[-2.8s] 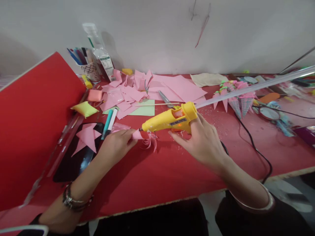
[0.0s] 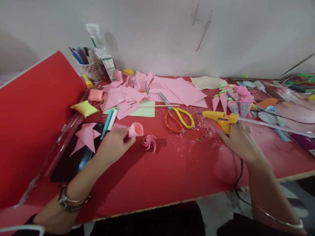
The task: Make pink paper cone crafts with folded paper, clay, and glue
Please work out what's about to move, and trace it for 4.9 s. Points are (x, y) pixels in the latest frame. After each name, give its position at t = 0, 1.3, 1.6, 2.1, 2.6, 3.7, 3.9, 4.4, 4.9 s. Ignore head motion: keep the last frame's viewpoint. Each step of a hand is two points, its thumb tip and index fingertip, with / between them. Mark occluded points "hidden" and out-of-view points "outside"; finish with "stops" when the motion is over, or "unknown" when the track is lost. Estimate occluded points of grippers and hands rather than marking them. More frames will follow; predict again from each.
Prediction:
pink paper cone: (135, 130) (134, 127) (135, 128) (135, 128) (136, 130) (146, 138) stops
pink folded paper swirl: (149, 143) (150, 146) (154, 147) (156, 148) (155, 152) (159, 128) (157, 131) (155, 135) (157, 137)
left hand: (131, 135)/(125, 142) (130, 134)/(124, 141) (131, 135)/(125, 141) (131, 135)/(127, 142) (132, 135)/(127, 142) (140, 144)/(137, 150) (141, 145)/(138, 152) stops
right hand: (218, 130)/(222, 132) (153, 150)/(147, 146) (161, 156)/(148, 144) (159, 157)/(148, 150) (158, 157)/(151, 152) (158, 133)/(154, 127) (155, 134)/(153, 132) (156, 138)/(148, 133) (154, 142)/(148, 136)

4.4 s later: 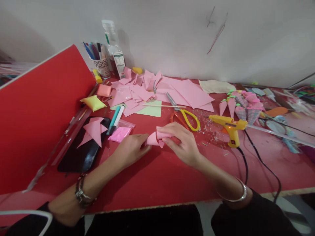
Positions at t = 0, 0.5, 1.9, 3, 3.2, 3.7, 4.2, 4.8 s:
pink folded paper swirl: (163, 134) (165, 137) (167, 142) (164, 143) stops
left hand: (147, 144)/(145, 150) (148, 144)/(145, 150) (153, 144)/(144, 151) (153, 147)/(146, 154) (153, 148)/(148, 154) (150, 145)/(145, 151) stops
right hand: (164, 138)/(156, 132) (162, 142)/(156, 135) (163, 150)/(160, 144) (164, 151)/(160, 150) (163, 150)/(161, 149) (162, 149)/(161, 147) (163, 145)/(163, 144) (163, 145)/(163, 147)

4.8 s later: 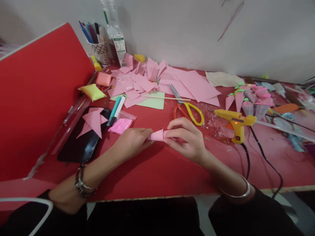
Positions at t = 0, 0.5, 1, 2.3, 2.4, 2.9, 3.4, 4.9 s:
pink paper cone: (157, 136) (158, 136) (158, 135) (156, 135) (156, 135) (154, 137) (154, 138) (165, 133)
pink folded paper swirl: (168, 134) (173, 135) (173, 135) (169, 135) (169, 135) (166, 139) (160, 146) (155, 128)
left hand: (150, 137)/(144, 143) (152, 136)/(145, 142) (151, 136)/(144, 141) (153, 138)/(144, 141) (153, 137)/(144, 141) (152, 138)/(149, 138) (152, 137)/(156, 137) (149, 125)/(151, 124)
right hand: (166, 138)/(166, 140) (166, 136)/(166, 137) (165, 135)/(168, 137) (164, 138)/(166, 137) (163, 139)/(165, 138) (165, 147)/(164, 137) (155, 152)/(154, 130) (158, 141)/(156, 128)

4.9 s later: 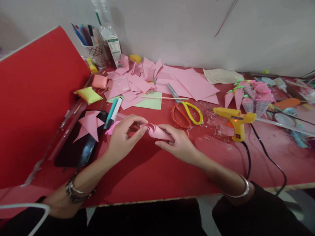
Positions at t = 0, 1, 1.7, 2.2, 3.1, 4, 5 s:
pink paper cone: (163, 134) (163, 135) (163, 136) hidden hidden (159, 144) (156, 140)
pink folded paper swirl: (152, 129) (152, 132) (155, 134) (161, 135) (159, 145) (167, 135) (162, 134)
left hand: (145, 126)/(147, 125) (147, 128)/(146, 131) (150, 131)/(149, 132) (159, 145)/(156, 124) (157, 144)/(160, 142) (163, 153)/(157, 156) (158, 146)/(153, 146)
right hand: (156, 142)/(154, 130) (166, 131)/(156, 131) (155, 142)/(153, 128) (160, 141)/(156, 130) (157, 153)/(153, 136) (163, 143)/(162, 123) (167, 132)/(156, 128)

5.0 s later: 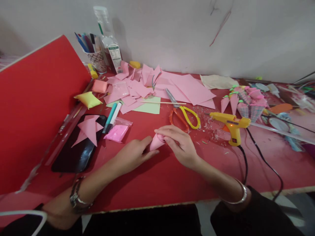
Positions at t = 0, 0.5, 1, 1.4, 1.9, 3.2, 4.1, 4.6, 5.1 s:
pink folded paper swirl: (160, 138) (159, 139) (155, 144) (155, 153) (171, 131) (156, 132) stops
plastic bag of pink clay: (118, 132) (118, 132) (118, 132) (118, 132) (118, 132) (133, 128) (152, 147) (152, 146) (154, 156)
left hand: (157, 150)/(151, 150) (154, 148)/(153, 144) (150, 143)/(153, 145) (150, 149)/(156, 150) (159, 151)/(146, 157) (138, 130)/(134, 117) (158, 156)/(160, 138) (146, 140)/(155, 133) (151, 146)/(160, 138)
right hand: (165, 137)/(154, 133) (162, 140)/(151, 136) (156, 156)/(152, 137) (152, 158)/(147, 147) (167, 136)/(165, 134) (165, 135)/(160, 133) (158, 148)/(150, 148) (152, 155)/(147, 143) (158, 161)/(161, 162)

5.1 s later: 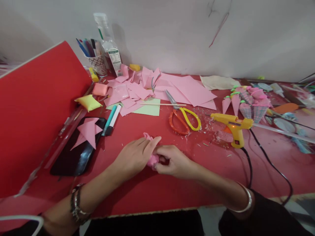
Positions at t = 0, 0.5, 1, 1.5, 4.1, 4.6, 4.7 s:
plastic bag of pink clay: (153, 159) (147, 146) (131, 120) (124, 127) stops
small lump of pink clay: hidden (164, 163) (162, 142) (163, 142) hidden hidden hidden
left hand: (150, 148)/(159, 140) (142, 137)/(144, 136) (129, 129)/(127, 114) (140, 133)/(140, 123) (165, 168)/(176, 142) (163, 170)/(162, 132) (146, 154)/(160, 128)
right hand: (157, 164)/(160, 165) (165, 165)/(171, 172) (161, 140)/(164, 136) (162, 139)/(159, 140) (124, 218)/(106, 170) (117, 219)/(91, 179) (121, 198)/(102, 155)

